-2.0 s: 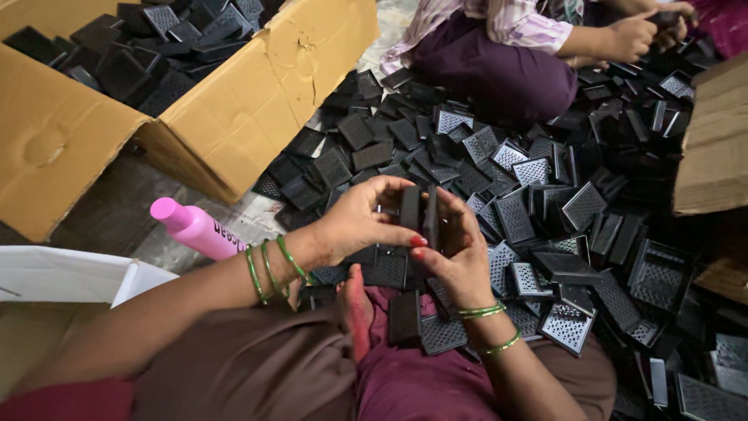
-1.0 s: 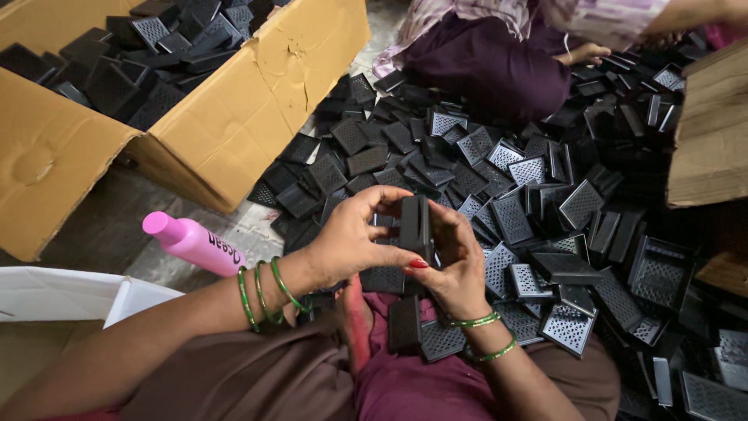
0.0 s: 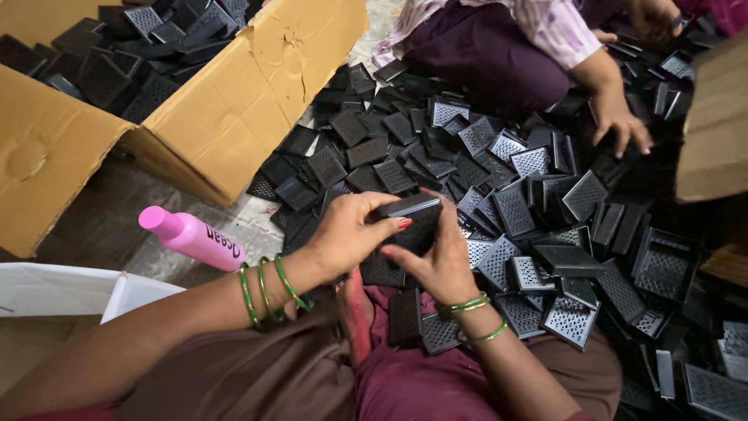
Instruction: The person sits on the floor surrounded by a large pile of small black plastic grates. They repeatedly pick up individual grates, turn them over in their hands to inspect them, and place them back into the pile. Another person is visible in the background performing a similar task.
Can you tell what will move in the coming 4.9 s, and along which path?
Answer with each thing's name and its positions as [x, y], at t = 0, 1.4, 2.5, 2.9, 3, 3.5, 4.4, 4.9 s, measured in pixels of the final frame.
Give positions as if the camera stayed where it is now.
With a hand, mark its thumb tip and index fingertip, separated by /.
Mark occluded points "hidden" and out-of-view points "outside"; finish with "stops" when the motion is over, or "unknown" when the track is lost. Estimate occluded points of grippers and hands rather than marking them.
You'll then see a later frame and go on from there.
black perforated plastic case: [411, 222] [415, 225] [418, 226] [415, 206] [408, 204] hidden hidden hidden
left hand: [405, 224]/[404, 206] [407, 263]/[414, 203] [406, 224]/[396, 216] [400, 235]/[397, 231] [391, 224]/[386, 225] [176, 18]/[191, 35] [407, 240]/[394, 220] [406, 226]/[413, 233]
right hand: [391, 247]/[430, 194] [424, 257]/[429, 204] [442, 209]/[433, 215] [430, 209]/[429, 215] [428, 215]/[425, 219] [440, 255]/[465, 224] [414, 243]/[418, 238] [396, 262]/[413, 228]

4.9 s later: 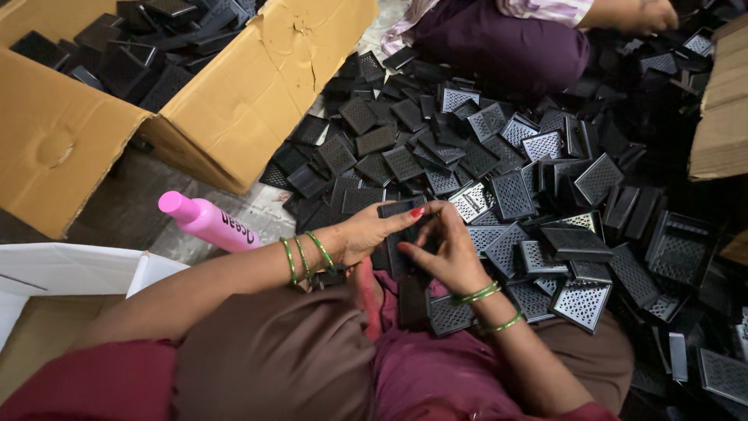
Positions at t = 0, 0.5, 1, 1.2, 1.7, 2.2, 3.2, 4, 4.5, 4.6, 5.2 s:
black plastic grate: [403, 232] [410, 231] [395, 230] [392, 232] [408, 228] [393, 232] [390, 196] [393, 208] [402, 206] [408, 209] [409, 210]
black plastic grate: hidden hidden hidden hidden hidden [497, 243] [406, 199] [405, 207] [410, 206] stops
left hand: [415, 213]/[423, 220] [429, 213]/[442, 220] [399, 190]/[401, 219] [397, 187]/[403, 225] [424, 184]/[423, 214] [435, 188]/[418, 200] [425, 231]/[414, 186] [422, 253]/[409, 193] [427, 247]/[411, 182] [425, 254]/[414, 186] [430, 261]/[415, 177]
right hand: [406, 248]/[423, 215] [426, 229]/[433, 210] [459, 224]/[464, 210] [493, 231]/[518, 206] [568, 222]/[616, 204] [507, 210]/[527, 194] [419, 250]/[433, 180] [414, 265]/[427, 188] [412, 256]/[440, 190] [411, 258]/[447, 189] [400, 252]/[443, 185]

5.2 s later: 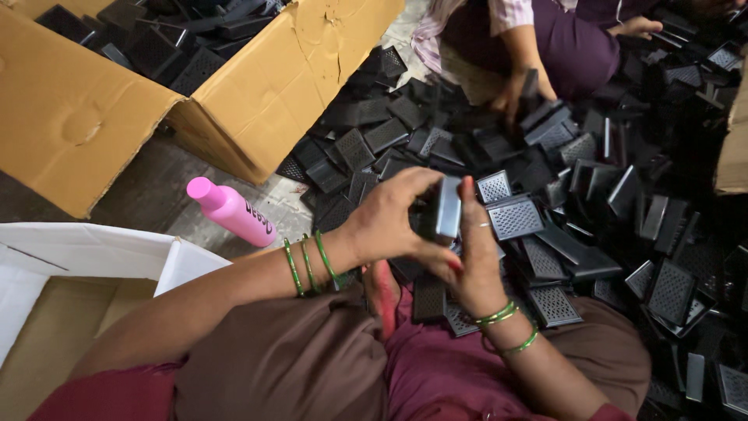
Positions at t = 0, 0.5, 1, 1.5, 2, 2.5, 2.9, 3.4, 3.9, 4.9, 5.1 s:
black plastic grate: [445, 209] [443, 207] [419, 160] [170, 54] [186, 52] stops
black plastic grate: [451, 209] [446, 207] [421, 160] [172, 55] [186, 52] stops
black plastic grate: hidden hidden hidden [506, 196] [507, 182] [432, 246] [407, 211] [413, 227] [408, 210] [418, 213] [421, 214]
black plastic grate: hidden hidden hidden hidden hidden hidden hidden [450, 223] [435, 224] [441, 217] [444, 217]
left hand: [453, 261]/[441, 176] [438, 211]/[431, 198] [396, 180]/[379, 176] [146, 23]/[188, 54] [303, 46]/[284, 12] [413, 269]/[450, 215] [411, 183]/[422, 198] [424, 190]/[441, 208] [421, 226]/[430, 188] [439, 275]/[428, 195] [439, 277]/[431, 196]
right hand: [420, 251]/[470, 186] [457, 224]/[456, 201] [448, 226]/[445, 215] [495, 221]/[513, 209] [512, 208]/[509, 211] [472, 226]/[453, 233] [501, 220]/[522, 212] [451, 220]/[462, 198] [445, 243]/[438, 206] [433, 262]/[446, 218] [435, 264]/[447, 220]

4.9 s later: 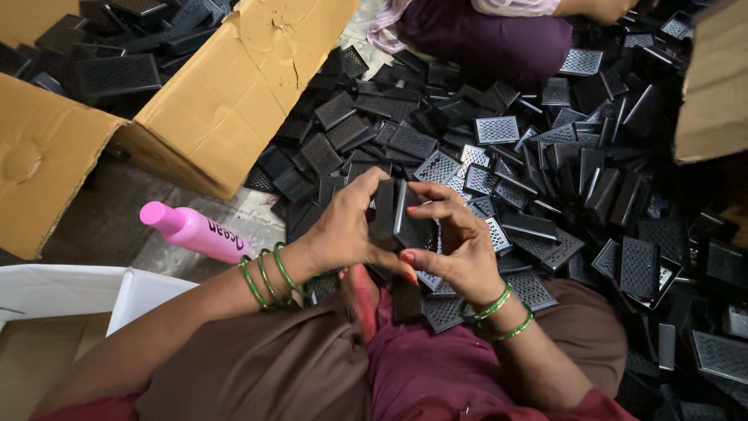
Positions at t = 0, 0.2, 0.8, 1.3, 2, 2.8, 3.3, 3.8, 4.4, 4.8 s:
black plastic grate: [386, 214] [389, 214] [390, 214] [430, 205] [215, 116] hidden hidden hidden hidden hidden
black plastic grate: [409, 215] [412, 216] [411, 215] [437, 206] [216, 116] hidden hidden hidden hidden hidden
black plastic grate: hidden hidden hidden hidden hidden hidden hidden hidden [434, 214] [459, 196]
left hand: [413, 274]/[395, 195] [414, 276]/[398, 196] [415, 272]/[403, 191] [418, 218]/[422, 192] [228, 121]/[226, 123] unknown
right hand: [406, 261]/[414, 216] [407, 264]/[415, 218] [407, 260]/[414, 207] [458, 190]/[449, 203] [422, 218]/[424, 208] [475, 231]/[474, 223] [415, 285]/[420, 240] [428, 303]/[414, 255] [435, 225]/[445, 217] [449, 222]/[463, 207]

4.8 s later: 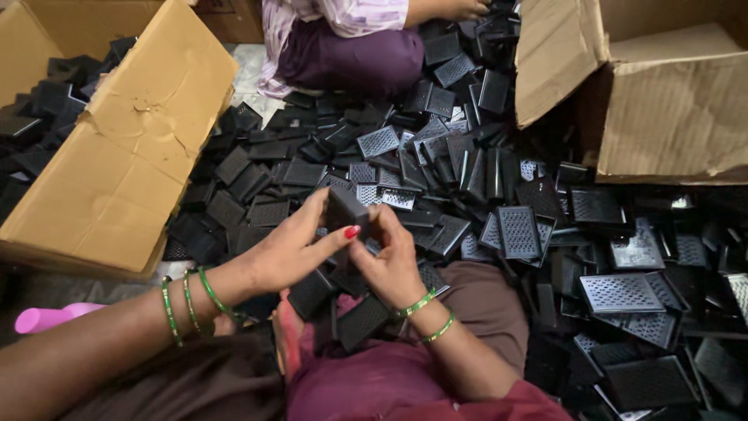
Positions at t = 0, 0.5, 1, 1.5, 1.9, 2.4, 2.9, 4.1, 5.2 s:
black plastic grate: [347, 214] [331, 207] [330, 230] [330, 252] [322, 253] [320, 237] [322, 234] [305, 227] [315, 233]
black plastic grate: hidden hidden hidden hidden [429, 197] [345, 223] [346, 226] [390, 214] hidden
left hand: [347, 242]/[335, 193] [342, 241]/[332, 199] [336, 272]/[338, 217] [331, 299]/[333, 232] [329, 297]/[326, 227] [334, 289]/[318, 213] [336, 285]/[323, 213] [324, 250]/[315, 219] [333, 249]/[319, 215]
right hand: [345, 240]/[354, 223] [444, 157]/[460, 137] [468, 175]/[496, 156] [437, 191]/[459, 157] [423, 220]/[436, 182] [339, 276]/[344, 206] [345, 280]/[346, 208] [415, 203]/[410, 188] [334, 252]/[325, 221]

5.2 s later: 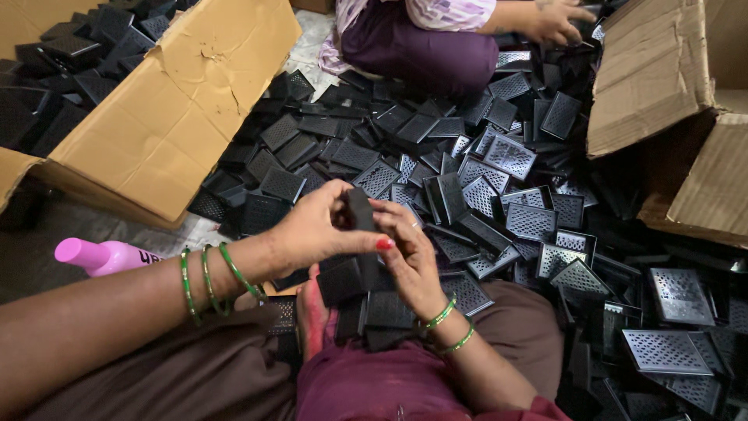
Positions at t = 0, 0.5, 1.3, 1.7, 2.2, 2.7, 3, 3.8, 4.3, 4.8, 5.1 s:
black plastic grate: [360, 220] [332, 183] [329, 191] [328, 190] [344, 204] [377, 221] [378, 224] [385, 243] [401, 218] [133, 113] hidden
black plastic grate: hidden hidden hidden [453, 221] [454, 207] [392, 220] [391, 224] [388, 244] [403, 219] [135, 113] hidden
left hand: [378, 241]/[365, 202] [360, 200]/[339, 170] [349, 214]/[334, 175] [348, 212]/[336, 178] [359, 247]/[356, 190] [388, 269]/[385, 206] [387, 272]/[385, 209] [385, 222]/[378, 227] [395, 236]/[385, 216] [142, 90]/[151, 97] [173, 80]/[175, 90]
right hand: [378, 243]/[373, 210] [426, 255]/[436, 224] [444, 229]/[456, 221] [442, 233]/[460, 216] [444, 239]/[459, 211] [393, 256]/[402, 207] [395, 265]/[400, 214] [403, 223]/[401, 232] [421, 211]/[408, 216] [375, 314]/[370, 273] [380, 309]/[365, 283]

